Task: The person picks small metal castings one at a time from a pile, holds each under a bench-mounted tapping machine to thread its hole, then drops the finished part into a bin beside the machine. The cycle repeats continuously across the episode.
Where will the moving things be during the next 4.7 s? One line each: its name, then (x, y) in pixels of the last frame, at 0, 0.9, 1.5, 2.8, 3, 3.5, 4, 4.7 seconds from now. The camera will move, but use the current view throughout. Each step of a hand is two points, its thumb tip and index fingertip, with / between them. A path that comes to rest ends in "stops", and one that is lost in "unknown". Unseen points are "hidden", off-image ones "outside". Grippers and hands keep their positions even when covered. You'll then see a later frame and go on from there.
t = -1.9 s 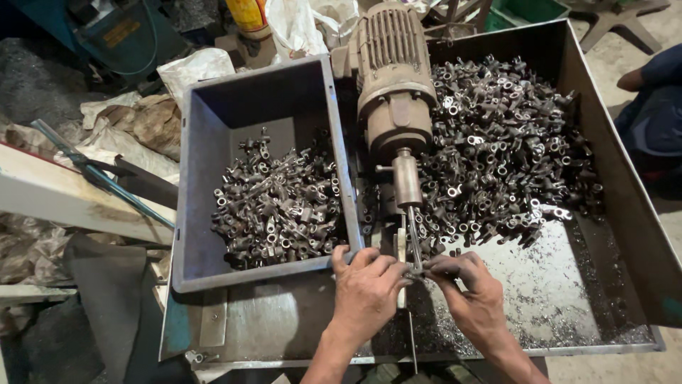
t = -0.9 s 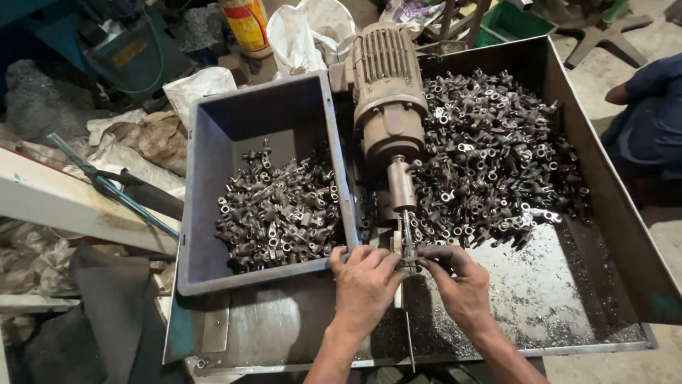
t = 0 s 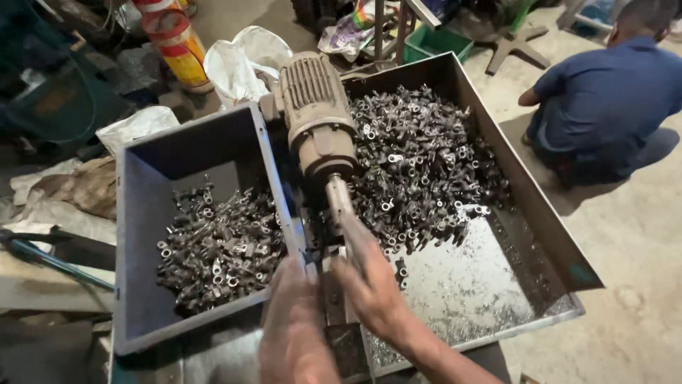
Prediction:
small metal casting: hidden (412, 256) (368, 290) (363, 276) (362, 274) (361, 271) (312, 262) hidden
left hand: (298, 280)/(341, 268) (327, 307)/(317, 289) (356, 306)/(349, 287) (352, 284)/(349, 276) (351, 284)/(348, 275) (355, 283)/(350, 273) (312, 273)/(317, 269) (367, 292)/(352, 272)
right hand: (318, 271)/(320, 208) (397, 265)/(405, 262) (386, 285)/(379, 276) (369, 246)/(358, 273) (373, 248)/(356, 266) (370, 246)/(359, 271) (380, 237)/(386, 236) (412, 258)/(409, 248)

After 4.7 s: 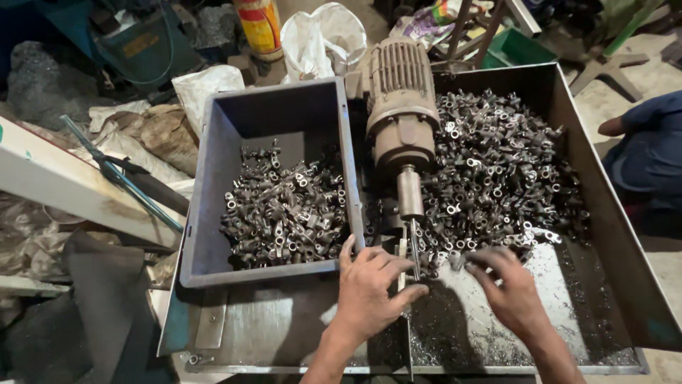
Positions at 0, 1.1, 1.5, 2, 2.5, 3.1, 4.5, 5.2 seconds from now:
small metal casting: (460, 260) (419, 282) (419, 280) (417, 273) (418, 272) (416, 269) hidden hidden
left hand: (423, 291)/(410, 268) (407, 291)/(406, 284) (406, 283)/(406, 275) (405, 280)/(405, 268) (401, 277)/(405, 264) (402, 275)/(405, 263) (383, 264)/(378, 248) (418, 296)/(412, 277)
right hand: (468, 269)/(466, 258) (435, 292)/(433, 273) (434, 284)/(433, 264) (435, 284)/(432, 261) (438, 279)/(430, 255) (431, 270)/(430, 255) (453, 171)/(446, 147) (446, 296)/(442, 281)

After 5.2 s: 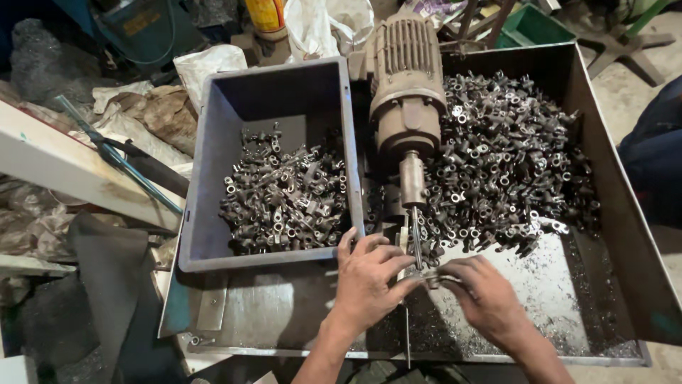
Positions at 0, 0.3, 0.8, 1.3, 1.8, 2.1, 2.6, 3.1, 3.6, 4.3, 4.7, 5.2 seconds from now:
small metal casting: (430, 278) (419, 275) (418, 262) (419, 258) (417, 257) (417, 254) (355, 232) hidden hidden hidden hidden hidden
small metal casting: hidden hidden hidden hidden hidden hidden hidden (430, 279) (418, 276) (417, 265) stops
left hand: (417, 283)/(412, 264) (409, 283)/(408, 274) (405, 266)/(407, 259) (402, 262)/(407, 254) (401, 259)/(406, 253) (403, 258)/(407, 253) (363, 252)/(369, 244) (414, 286)/(405, 259) (406, 290)/(408, 270) (401, 272)/(403, 257) (402, 268)/(404, 254) (410, 272)/(409, 260)
right hand: (447, 283)/(442, 268) (433, 283)/(430, 265) (436, 270)/(431, 251) (437, 265)/(436, 239) (433, 260)/(436, 236) (432, 261)/(433, 235) (441, 288)/(444, 267) (448, 279)/(443, 270) (435, 281)/(434, 271) (434, 269)/(436, 263) (435, 265)/(434, 258) (435, 265)/(435, 255)

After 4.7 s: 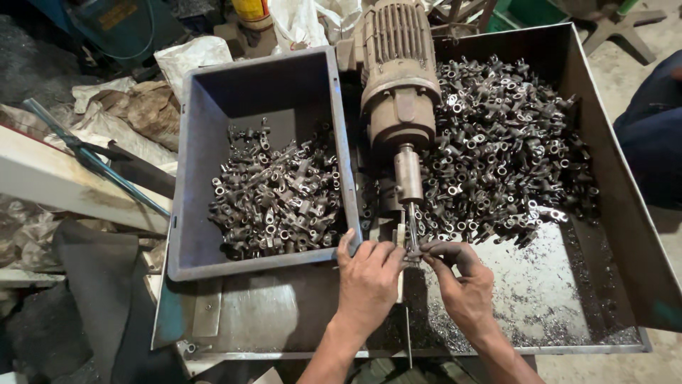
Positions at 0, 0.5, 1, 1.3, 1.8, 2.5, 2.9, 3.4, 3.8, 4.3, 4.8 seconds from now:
small metal casting: hidden hidden hidden hidden (426, 273) (416, 271) (414, 260) (412, 254) (413, 254) hidden hidden
left hand: (400, 263)/(401, 249) (408, 267)/(407, 255) (335, 250)/(343, 237) (379, 260)/(375, 247) (407, 276)/(399, 261) (406, 283)/(407, 269) (403, 266)/(402, 253) (403, 262)/(403, 249) (404, 264)/(404, 257) (341, 239)/(344, 226) (412, 285)/(409, 266)
right hand: (433, 259)/(432, 251) (433, 259)/(432, 249) (446, 280)/(453, 267) (424, 252)/(419, 229) (447, 271)/(437, 265) (434, 277)/(427, 264) (431, 262)/(426, 250) (431, 257)/(427, 248) (432, 259)/(428, 246) (437, 267)/(446, 256) (448, 285)/(444, 275)

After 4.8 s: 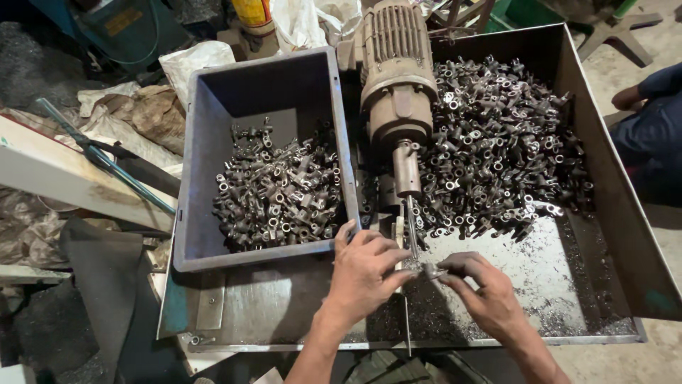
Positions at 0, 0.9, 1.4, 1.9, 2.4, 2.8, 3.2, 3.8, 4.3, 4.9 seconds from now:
small metal casting: (428, 271) (417, 262) (418, 254) (419, 249) (418, 248) (422, 259) hidden hidden hidden hidden
small metal casting: hidden hidden hidden hidden hidden hidden hidden (439, 244) (425, 258) (425, 272)
left hand: (411, 275)/(408, 257) (394, 262)/(400, 249) (392, 258)/(398, 241) (394, 255)/(402, 242) (403, 260)/(404, 240) (407, 264)/(407, 255) (339, 234)/(351, 222) (412, 264)/(407, 248) (407, 264)/(403, 252) (414, 290)/(406, 254)
right hand: (446, 278)/(443, 268) (432, 271)/(434, 255) (430, 262)/(432, 249) (432, 257)/(431, 242) (430, 256)/(430, 240) (432, 267)/(430, 255) (421, 231)/(430, 214) (445, 252)/(450, 228) (412, 263)/(424, 254) (444, 276)/(435, 267)

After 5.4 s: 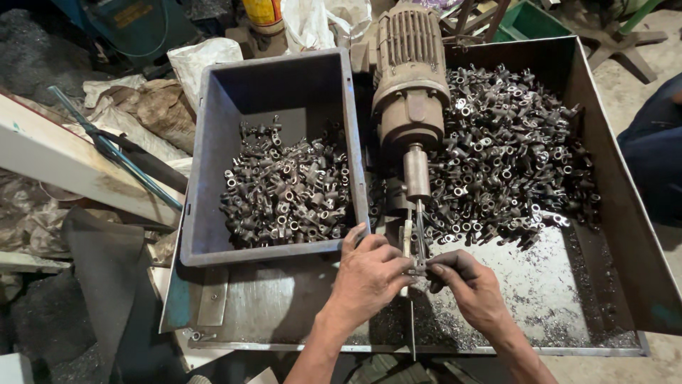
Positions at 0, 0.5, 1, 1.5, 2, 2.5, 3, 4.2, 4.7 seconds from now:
small metal casting: (421, 270) (422, 261) (420, 251) (417, 262) hidden hidden hidden hidden hidden
small metal casting: hidden hidden hidden hidden hidden (456, 265) (423, 271) (421, 255) (419, 251)
left hand: (410, 282)/(410, 266) (408, 266)/(410, 256) (411, 257)/(413, 244) (412, 265)/(412, 254) (344, 233)/(348, 220) (423, 290)/(406, 247) (410, 286)/(406, 254) (411, 263)/(407, 234) (412, 257)/(410, 249)
right hand: (439, 270)/(433, 265) (440, 254)/(433, 259) (437, 234)/(419, 249) (434, 245)/(420, 261) (444, 223)/(457, 216) (466, 256)/(461, 268) (442, 267)/(433, 275) (431, 243)/(420, 260) (432, 226)/(414, 248)

